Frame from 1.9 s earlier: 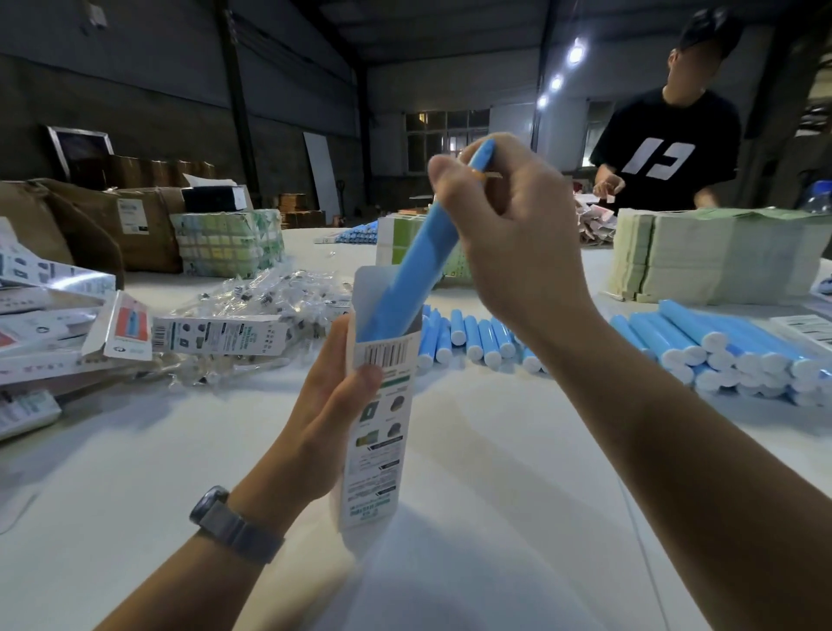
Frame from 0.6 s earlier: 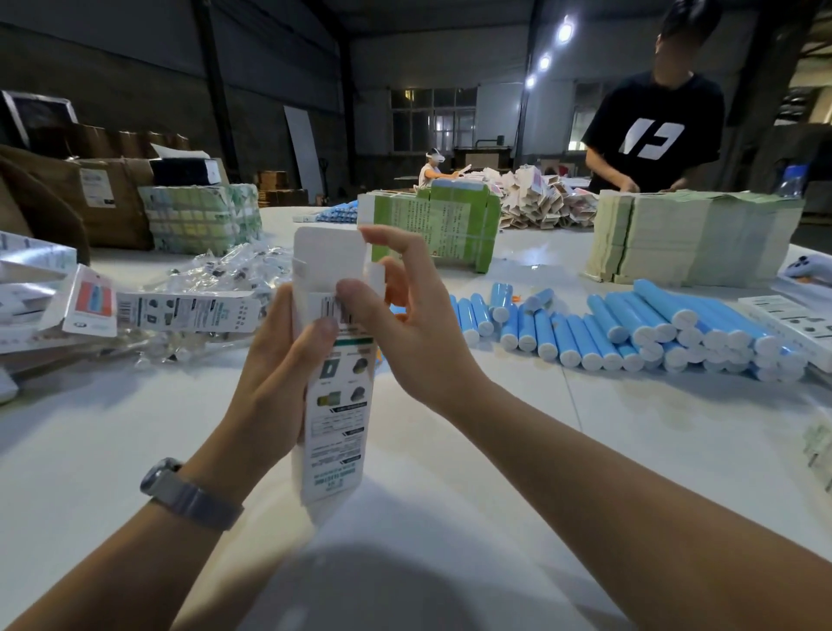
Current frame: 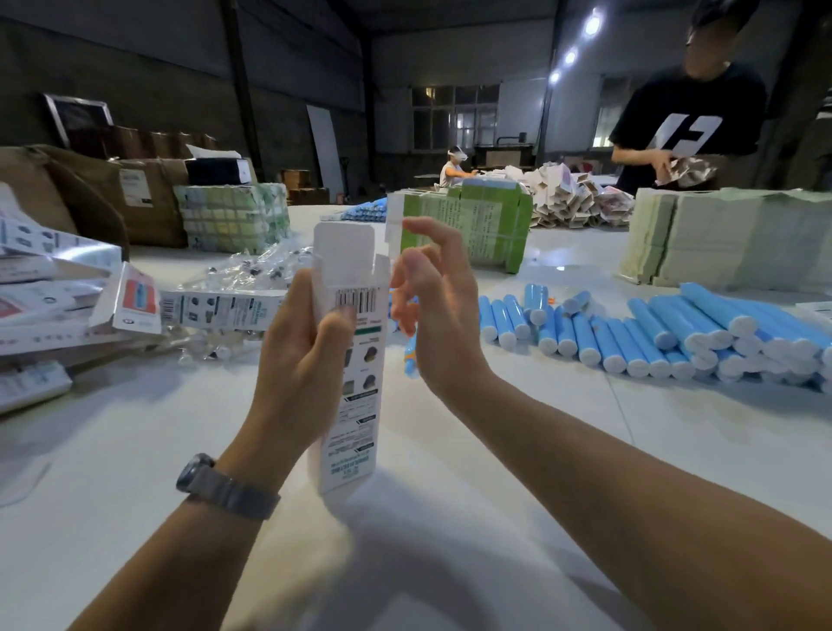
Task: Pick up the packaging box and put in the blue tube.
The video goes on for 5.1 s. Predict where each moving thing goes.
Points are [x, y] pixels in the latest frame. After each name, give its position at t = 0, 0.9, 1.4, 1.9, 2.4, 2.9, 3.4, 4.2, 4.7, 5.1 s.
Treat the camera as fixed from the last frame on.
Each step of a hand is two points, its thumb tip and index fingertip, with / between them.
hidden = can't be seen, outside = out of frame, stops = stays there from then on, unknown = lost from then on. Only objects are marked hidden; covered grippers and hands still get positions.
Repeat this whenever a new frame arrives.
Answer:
white printed packaging box: [351, 371] [218, 302] [235, 303] [357, 348] [346, 340] [348, 341] [354, 368] [354, 367] [354, 376] [356, 377]
small clear plastic packet: hidden hidden [310, 270] [401, 190] [362, 261] hidden hidden hidden hidden hidden
left hand: [353, 306]/[357, 298] [231, 274]/[215, 261] [253, 275]/[236, 256] [374, 321]/[356, 303] [375, 315]/[345, 292] [373, 319]/[345, 295] [357, 312]/[322, 255] [322, 291]/[349, 268] [329, 290]/[325, 260] [332, 292]/[323, 278]
right hand: [401, 251]/[391, 237] [283, 323]/[284, 272] [319, 269]/[316, 260] [394, 218]/[433, 129] [350, 269]/[352, 240] [343, 293]/[357, 295] [348, 292]/[368, 252] [353, 287]/[370, 233] [358, 288]/[356, 248] [363, 286]/[345, 264]

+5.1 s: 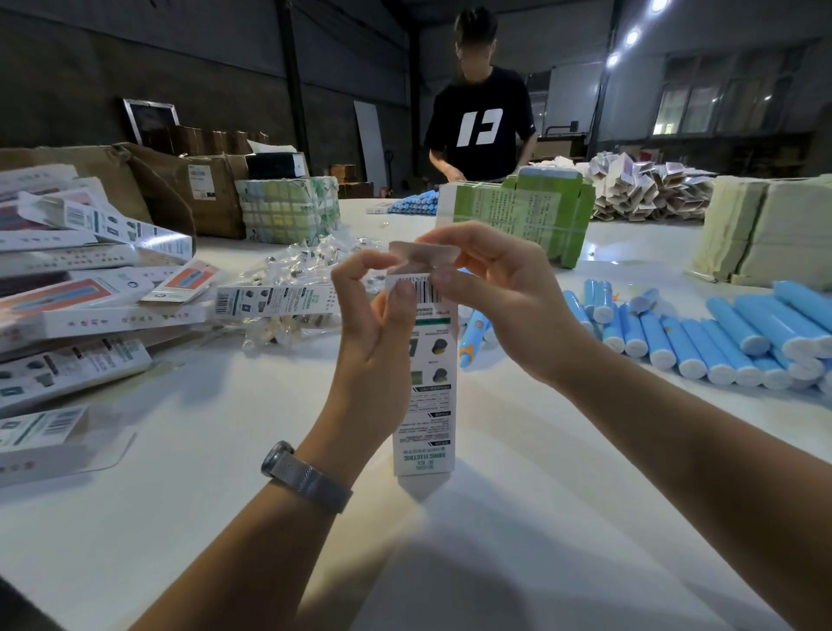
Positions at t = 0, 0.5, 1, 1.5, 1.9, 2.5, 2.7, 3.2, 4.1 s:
left hand: [405, 281]/[397, 266] [420, 277]/[418, 261] [411, 282]/[407, 266] [419, 285]/[412, 257] [418, 288]/[415, 251] [415, 285]/[417, 255] [413, 285]/[421, 259] [426, 286]/[415, 261] [469, 338]/[416, 270]
right hand: [435, 275]/[419, 252] [430, 278]/[419, 268] [428, 279]/[409, 259] [439, 268]/[420, 267] [434, 256]/[435, 266] [426, 258]/[433, 264] [421, 260]/[425, 264] [425, 265]/[427, 272] [420, 270]/[419, 278]

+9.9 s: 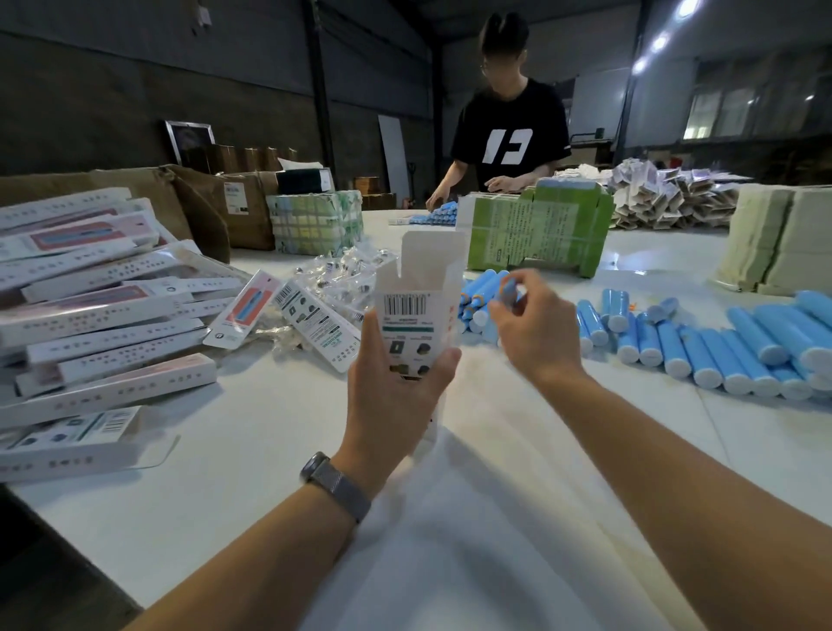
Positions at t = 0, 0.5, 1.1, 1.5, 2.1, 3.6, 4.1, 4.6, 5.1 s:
white printed packaging box: [413, 341] [401, 331] [402, 334] [346, 319] [315, 304] [412, 338] [406, 329] [434, 360] [436, 376]
blue tube: [510, 294] [513, 180] [438, 249] hidden hidden hidden hidden hidden hidden
small clear plastic packet: hidden hidden hidden hidden [386, 331] [427, 270] hidden hidden hidden
left hand: [457, 350]/[414, 318] [440, 348]/[393, 305] [442, 335]/[395, 307] [386, 314]/[340, 298] [336, 312]/[305, 299] [438, 348]/[414, 320] [432, 349]/[404, 312] [390, 309]/[429, 281] [394, 318]/[401, 293]
right hand: [497, 297]/[500, 288] [552, 106]/[546, 126] [403, 261]/[429, 234] [452, 246]/[441, 233] [397, 339]/[395, 336] [435, 284]/[422, 235] [429, 297]/[424, 302] [415, 291]/[429, 252] [425, 300]/[420, 297]

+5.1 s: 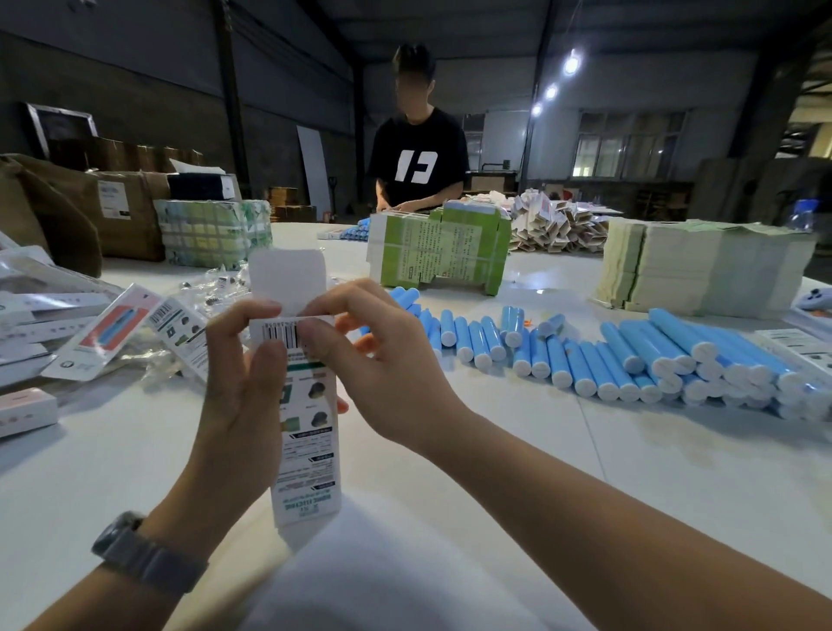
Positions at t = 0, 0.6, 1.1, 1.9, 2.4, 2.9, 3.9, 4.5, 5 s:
white printed packaging box: [302, 410] [311, 413] [316, 412] [314, 422] stops
left hand: [272, 341]/[276, 314] [290, 343]/[286, 316] [304, 350]/[282, 288] [311, 351]/[294, 307] [313, 354]/[294, 299] [324, 361]/[286, 286] [318, 358]/[294, 285] [320, 361]/[291, 289] [337, 377]/[297, 285]
right hand: [307, 321]/[301, 318] [311, 319]/[322, 314] [322, 318]/[320, 261] [323, 318]/[293, 304] [318, 322]/[304, 311] [324, 297]/[335, 312] [326, 301]/[336, 321] [319, 300]/[336, 315] [314, 312]/[345, 319]

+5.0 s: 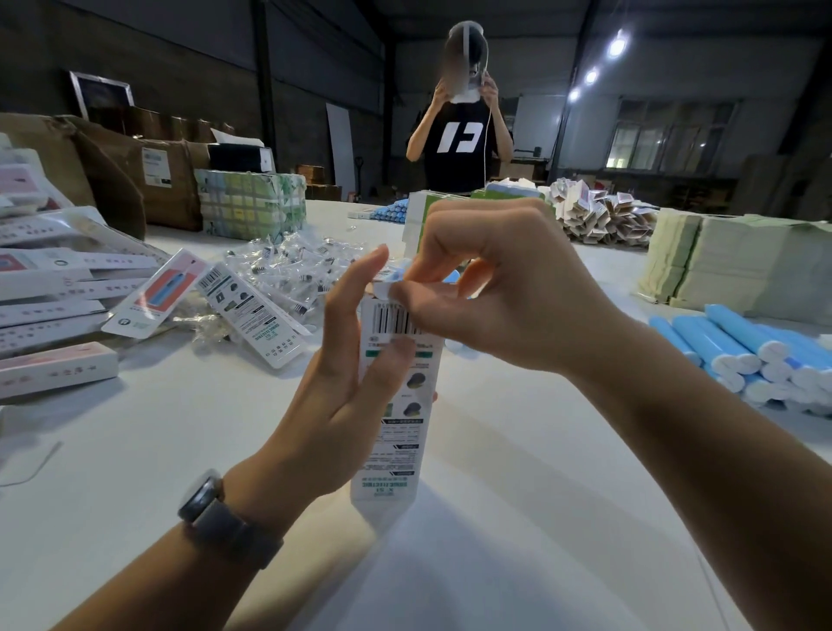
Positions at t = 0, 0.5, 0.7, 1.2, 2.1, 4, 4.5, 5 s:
white printed packaging box: [395, 390] [394, 388] [390, 389] [381, 390] [379, 397] hidden outside hidden
left hand: [419, 345]/[391, 247] [442, 388]/[397, 261] [431, 366]/[382, 264] [351, 284]/[379, 285] [348, 271]/[390, 284] unknown
right hand: [398, 278]/[426, 287] [395, 285]/[402, 294] [382, 277]/[395, 284] [398, 280]/[396, 279] [380, 307]/[376, 285] unknown

